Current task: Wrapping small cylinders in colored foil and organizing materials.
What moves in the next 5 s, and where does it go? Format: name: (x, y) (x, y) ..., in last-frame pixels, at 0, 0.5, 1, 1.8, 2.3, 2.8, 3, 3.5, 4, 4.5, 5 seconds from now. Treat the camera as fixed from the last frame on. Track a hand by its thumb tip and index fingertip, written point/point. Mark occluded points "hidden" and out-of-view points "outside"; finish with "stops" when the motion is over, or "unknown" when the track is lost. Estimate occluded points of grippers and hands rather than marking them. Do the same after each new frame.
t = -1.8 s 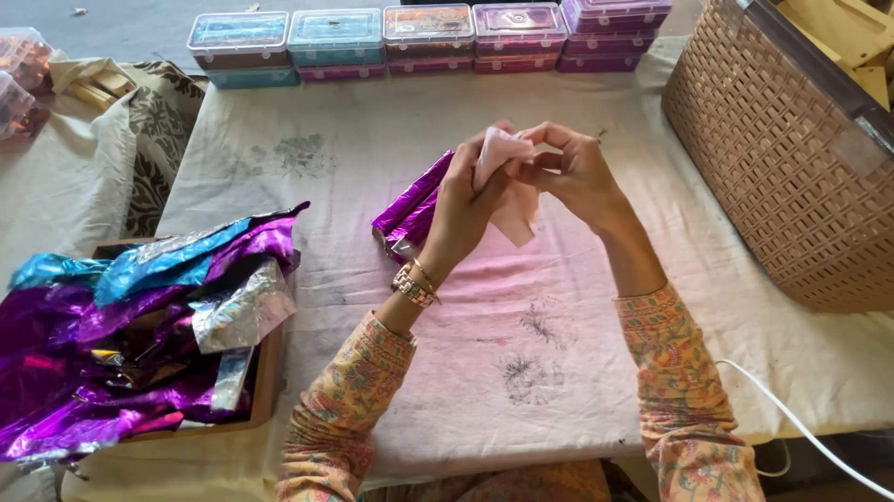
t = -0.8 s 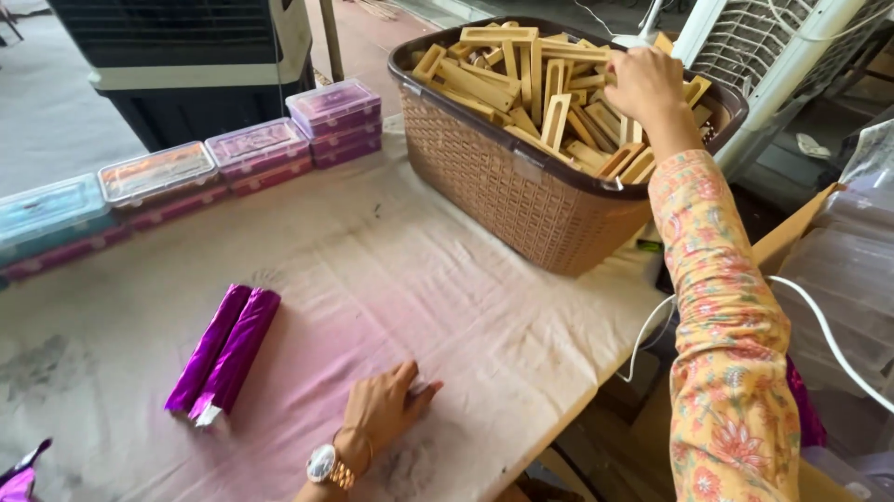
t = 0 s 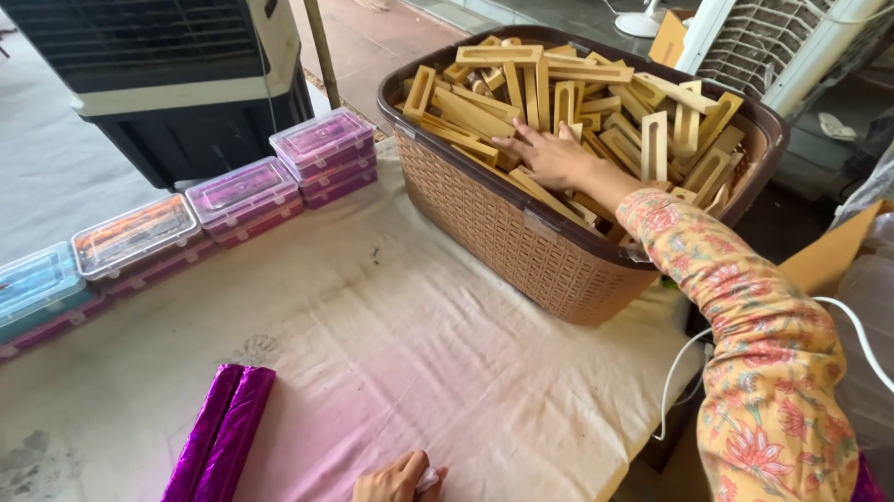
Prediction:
slotted wooden handle: hidden hidden hidden (617, 143) (597, 155) (634, 110) (617, 118) (589, 146) (621, 81) (671, 139) (640, 159)
right hand: (537, 160)/(492, 133) (546, 120)/(550, 80) (559, 198)/(566, 176) (575, 112)/(582, 103) (553, 148)/(566, 144) (596, 106)/(608, 98) (578, 98)/(589, 111) (540, 145)/(555, 134) (601, 82)/(629, 48) (624, 165)/(652, 152) (596, 154)/(604, 139)

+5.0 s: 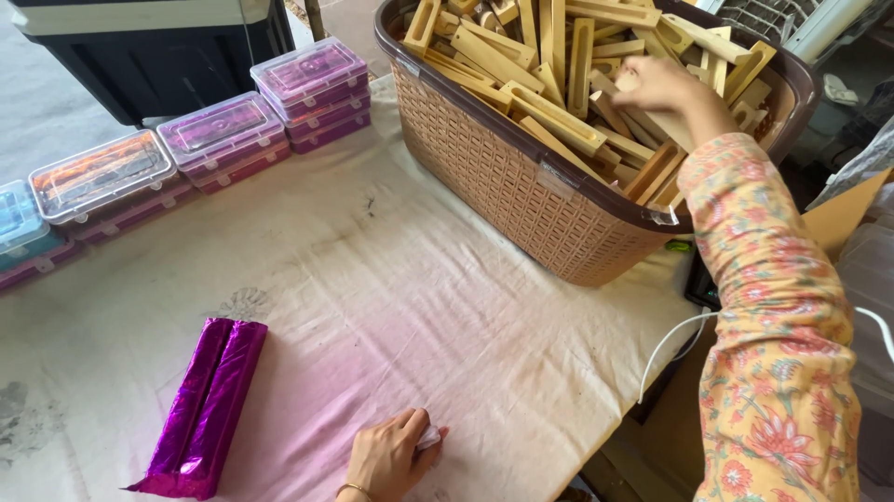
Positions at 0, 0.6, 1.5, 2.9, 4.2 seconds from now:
small pale pink cloth: (429, 438) (432, 431) (432, 429) (326, 423) (324, 408)
slotted wooden handle: (659, 112) (625, 100) (636, 21) (330, 399) (339, 408)
slotted wooden handle: (580, 67) (592, 69) (599, 6) (288, 391) (288, 391)
left hand: (440, 437)/(419, 435) (442, 434)/(425, 429) (444, 432)/(423, 427) (350, 428)/(314, 412) (333, 449)/(302, 426)
right hand: (612, 104)/(622, 88) (578, 71)/(597, 39) (613, 37)/outside (329, 427)/(315, 390) (346, 431)/(311, 417)

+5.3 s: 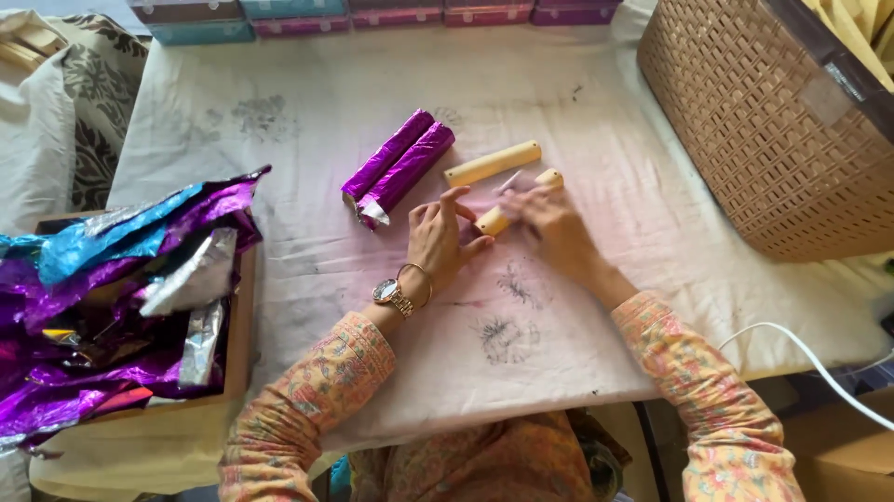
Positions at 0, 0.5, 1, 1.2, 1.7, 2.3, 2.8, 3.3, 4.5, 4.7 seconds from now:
small pale pink cloth: (514, 192) (537, 179) (547, 174) (501, 204) (526, 186) (521, 187) (535, 177) (555, 167) (554, 169) (507, 201)
right hand: (524, 216)/(509, 197) (536, 205)/(525, 181) (543, 197)/(533, 177) (504, 228)/(489, 208) (527, 207)/(517, 194) (523, 211)/(513, 193) (537, 201)/(523, 180) (558, 194)/(537, 174) (552, 190)/(542, 170) (511, 220)/(497, 209)

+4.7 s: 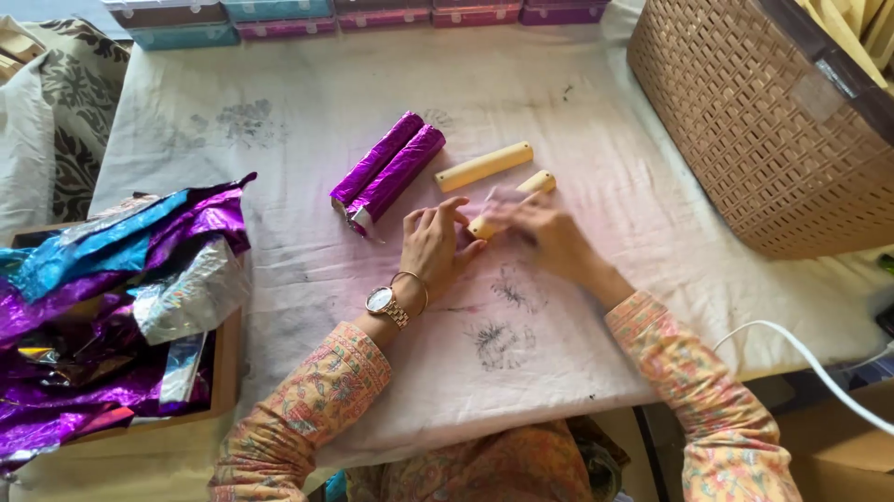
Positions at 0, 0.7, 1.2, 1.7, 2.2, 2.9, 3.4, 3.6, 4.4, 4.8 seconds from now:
small pale pink cloth: (501, 204) (493, 211) (490, 211) (496, 210) (514, 197) (494, 209) (499, 207) (522, 187) (527, 188) (488, 216)
left hand: (483, 244)/(464, 196) (486, 242)/(464, 218) (468, 220)/(461, 196) (464, 224)/(464, 208) (463, 223)/(466, 209) (464, 226)/(466, 211) (483, 239)/(463, 216) (482, 240)/(464, 216) (481, 250)/(472, 221) (479, 245)/(459, 222)
right hand: (506, 223)/(491, 213) (493, 239)/(477, 220) (491, 250)/(475, 222) (500, 236)/(478, 214) (522, 212)/(506, 193) (489, 245)/(472, 224) (498, 231)/(485, 215) (521, 216)/(504, 198) (521, 213)/(506, 201) (490, 251)/(467, 227)

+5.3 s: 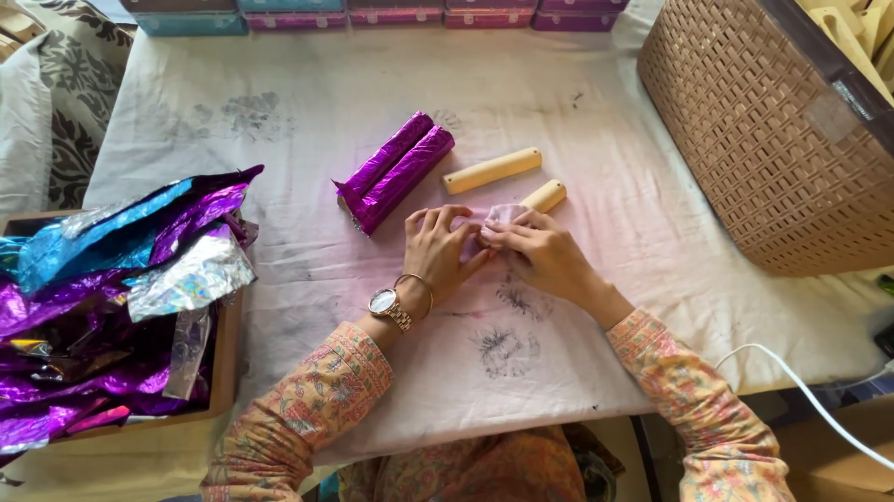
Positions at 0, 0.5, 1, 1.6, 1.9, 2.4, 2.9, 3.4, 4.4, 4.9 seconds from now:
small pale pink cloth: (504, 218) (510, 216) (561, 189) (543, 190) (502, 213) (501, 215) (521, 212) (509, 222) (516, 205) (529, 199)
right hand: (504, 248)/(486, 228) (512, 243)/(498, 225) (562, 201)/(556, 189) (544, 217)/(530, 202) (503, 249)/(483, 232) (497, 255)/(479, 231) (505, 247)/(494, 230) (514, 242)/(494, 228) (527, 227)/(506, 207) (537, 216)/(523, 199)

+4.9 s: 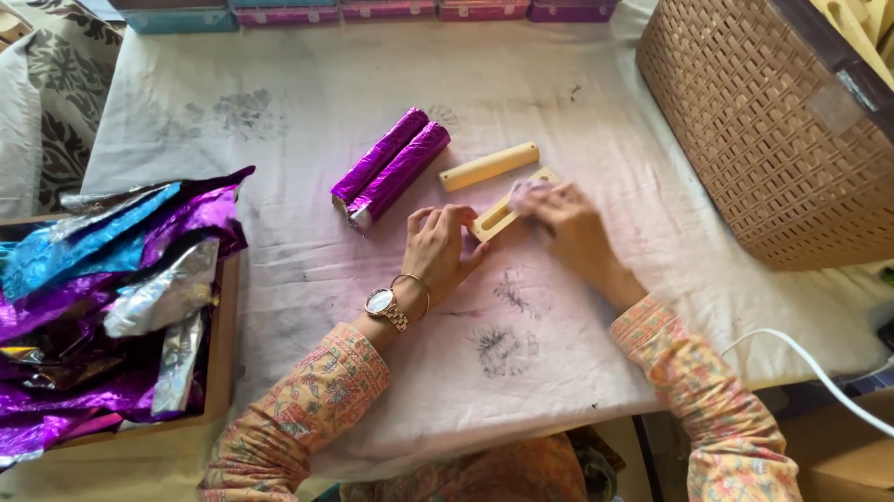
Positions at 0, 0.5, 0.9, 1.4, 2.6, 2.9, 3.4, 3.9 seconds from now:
small pale pink cloth: (528, 195) (530, 205) (534, 204) (521, 193) (559, 185) (493, 212) (493, 225) (492, 230)
right hand: (536, 213)/(522, 196) (539, 215)/(529, 200) (532, 216)/(522, 206) (517, 222)/(500, 203) (557, 199)/(545, 193) (498, 250)/(475, 225) (496, 246)/(481, 232) (507, 237)/(493, 226)

